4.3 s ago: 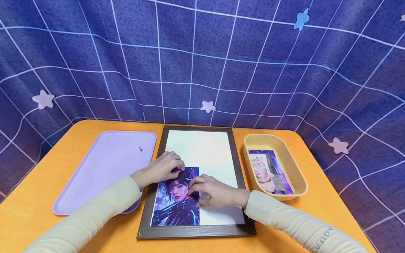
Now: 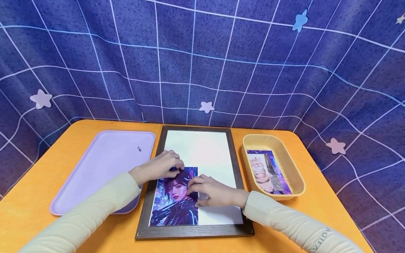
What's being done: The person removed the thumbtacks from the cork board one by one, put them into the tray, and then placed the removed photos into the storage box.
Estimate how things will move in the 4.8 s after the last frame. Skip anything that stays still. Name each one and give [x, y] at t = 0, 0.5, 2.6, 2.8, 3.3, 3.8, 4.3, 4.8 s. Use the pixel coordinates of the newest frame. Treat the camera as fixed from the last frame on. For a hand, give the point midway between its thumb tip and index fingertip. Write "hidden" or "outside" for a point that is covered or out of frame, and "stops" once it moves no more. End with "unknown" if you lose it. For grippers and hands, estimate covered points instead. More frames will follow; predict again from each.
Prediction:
small thumbtack: [180, 169] [179, 169] [147, 156] [143, 155] [137, 155] [135, 158] [134, 158] hidden
left hand: [176, 172] [176, 172] [146, 157] [140, 157] [133, 157] [130, 159] [132, 157] [141, 155]

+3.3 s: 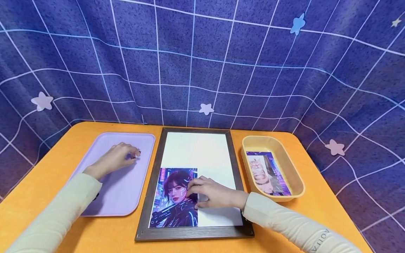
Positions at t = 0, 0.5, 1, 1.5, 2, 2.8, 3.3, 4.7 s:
left hand: [133, 159] [130, 160] [132, 159] [141, 157] [154, 162] [164, 169] [165, 172] [166, 172]

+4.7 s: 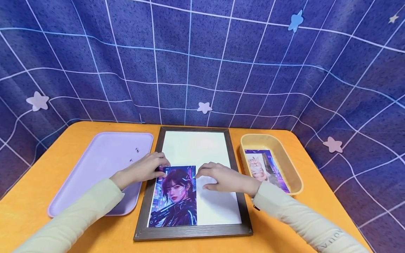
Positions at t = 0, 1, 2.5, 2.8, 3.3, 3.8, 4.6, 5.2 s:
left hand: [164, 171] [164, 170] [164, 169] [164, 170] [164, 170] [164, 170] [164, 167] [166, 163]
right hand: [195, 183] [226, 158] [278, 146] [282, 149] [285, 153] [283, 156] stops

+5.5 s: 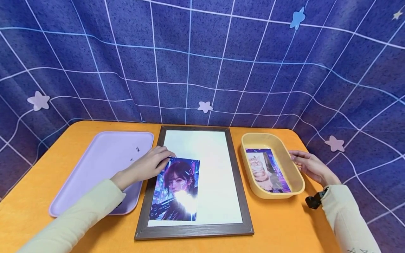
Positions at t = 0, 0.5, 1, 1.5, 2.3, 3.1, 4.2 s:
purple cyberpunk woman portrait photo: [177, 188] [178, 185] [181, 180] [185, 174] [197, 159] [224, 147] [266, 149]
left hand: [168, 160] [170, 155] [173, 150] [177, 145] [187, 132] [211, 119] [249, 122]

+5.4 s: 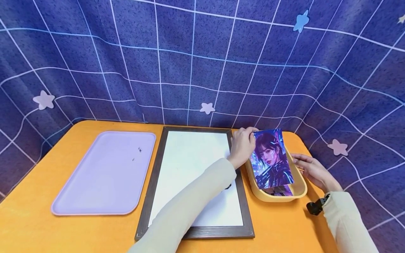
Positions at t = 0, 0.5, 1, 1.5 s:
left hand: [251, 132] [244, 136] [247, 136] unknown

